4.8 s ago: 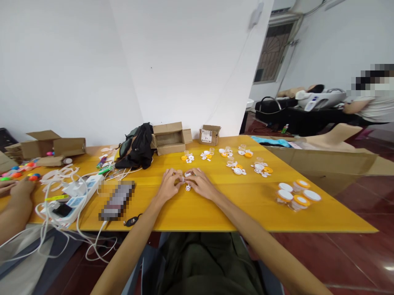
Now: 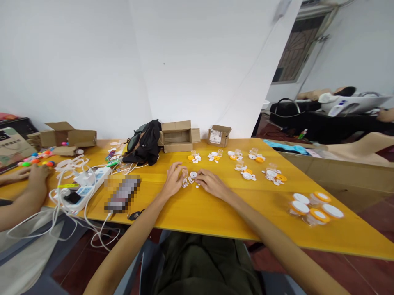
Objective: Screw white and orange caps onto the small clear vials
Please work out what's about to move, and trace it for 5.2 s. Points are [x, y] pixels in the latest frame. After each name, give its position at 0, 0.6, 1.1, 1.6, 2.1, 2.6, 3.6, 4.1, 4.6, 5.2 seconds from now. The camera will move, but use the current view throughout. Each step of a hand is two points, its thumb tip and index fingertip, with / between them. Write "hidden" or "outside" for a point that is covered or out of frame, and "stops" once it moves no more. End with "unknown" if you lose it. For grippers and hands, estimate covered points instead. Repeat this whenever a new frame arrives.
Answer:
teal plastic disc: [204, 177] [204, 177] [204, 177] [204, 177] [204, 177] [204, 177] [204, 178] [202, 182] [197, 191] [199, 182]
round white cap: [193, 175] [193, 175] [200, 179] [204, 185] [202, 186] [196, 189] [193, 173] stops
left hand: [182, 174]/[187, 170] [184, 177]/[190, 173] [186, 177]/[191, 178] [193, 185]/[195, 188] [187, 179]/[192, 179] [187, 181]/[193, 181] [197, 191]/[198, 193] [190, 180]/[194, 178] stops
right hand: [196, 180]/[192, 183] [195, 177]/[190, 174] [200, 183]/[196, 179] [202, 188]/[200, 184] [199, 190]/[197, 186] [194, 193]/[193, 189] [204, 181]/[202, 178] [200, 185]/[201, 183] [196, 194]/[196, 191] [198, 184]/[197, 182]

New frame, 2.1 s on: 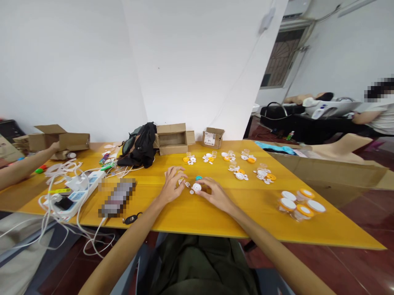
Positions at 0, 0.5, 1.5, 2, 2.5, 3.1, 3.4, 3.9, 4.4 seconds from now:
teal plastic disc: [199, 179] [199, 179] [199, 180] [197, 184] [193, 192] [194, 183] [193, 184] [195, 185] [198, 183]
round white cap: [197, 188] [192, 191] [189, 174] stops
left hand: [182, 181]/[188, 181] [183, 183]/[188, 183] [193, 192]/[194, 194] [185, 182]/[190, 180] [186, 183]/[190, 178] [187, 183]/[192, 178] [183, 180]/[189, 177] [188, 182]/[192, 177] [191, 187]/[195, 177]
right hand: [194, 191]/[193, 187] [190, 195]/[189, 191] [200, 182]/[197, 180] [196, 187]/[196, 184] [192, 195]/[192, 193] [194, 186]/[193, 183] [193, 187]/[192, 184] [193, 188]/[193, 185] [197, 187]/[197, 184]

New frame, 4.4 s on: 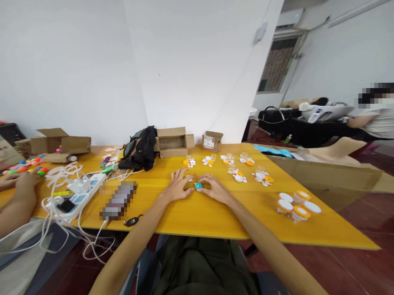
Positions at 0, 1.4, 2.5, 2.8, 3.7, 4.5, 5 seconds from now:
left hand: [192, 190]/[195, 180] [193, 185]/[194, 182] [194, 187]/[194, 184] [194, 187]/[196, 184] [179, 184]/[183, 182] [183, 180]/[190, 181] [184, 180]/[190, 182]
right hand: [197, 189]/[197, 187] [198, 173]/[195, 175] [195, 184]/[192, 186] [195, 184]/[193, 186] [194, 188]/[191, 182] stops

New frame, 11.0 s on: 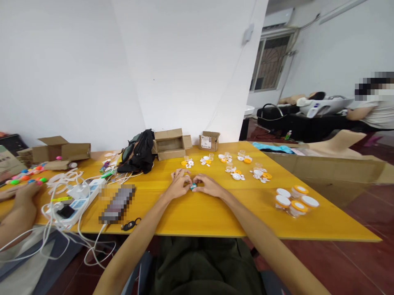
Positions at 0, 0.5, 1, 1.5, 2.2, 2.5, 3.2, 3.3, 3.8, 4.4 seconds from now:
round white cap: [187, 177] [187, 177] [187, 177] [187, 177] [188, 178] [191, 177] [198, 172] [198, 172] [196, 179] [198, 176]
left hand: [189, 185]/[192, 187] [190, 186]/[192, 188] [187, 182]/[190, 184] [177, 180]/[183, 174] [184, 180]/[192, 175] [190, 179]/[193, 174] [193, 190]/[195, 180] stops
right hand: [191, 191]/[192, 186] [191, 191]/[192, 186] [191, 191]/[191, 186] [191, 191]/[191, 186] [193, 179]/[193, 180] [192, 180]/[190, 175] [198, 173]/[200, 173] [198, 173]/[200, 173] [193, 181]/[198, 181] [197, 174]/[199, 178]

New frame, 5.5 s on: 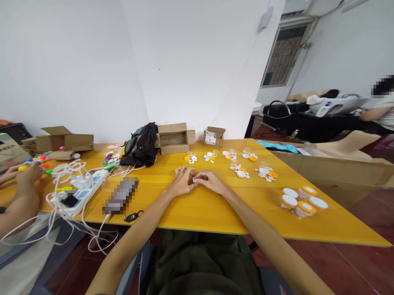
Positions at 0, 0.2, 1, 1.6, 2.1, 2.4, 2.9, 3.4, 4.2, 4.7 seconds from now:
small white printed piece: hidden hidden hidden [180, 181] [181, 181] [179, 180] [179, 273] stops
small white printed piece: hidden hidden hidden [185, 177] [191, 173] [195, 171] [201, 167] [199, 170] [195, 175] [193, 180]
left hand: [196, 184]/[197, 173] [196, 184]/[197, 174] [190, 178]/[193, 171] [174, 167]/[176, 165] [180, 179]/[181, 177] [181, 180]/[182, 180] [183, 173]/[183, 178] [184, 170]/[185, 175] [182, 167]/[182, 173] [182, 168]/[181, 173]
right hand: [193, 181]/[195, 184] [193, 181]/[195, 184] [193, 180]/[193, 179] [193, 178]/[191, 178] [183, 179]/[183, 178] [183, 178]/[186, 177] [189, 171]/[194, 171] [191, 178]/[190, 181] [189, 176]/[189, 178] [183, 211]/[181, 213]

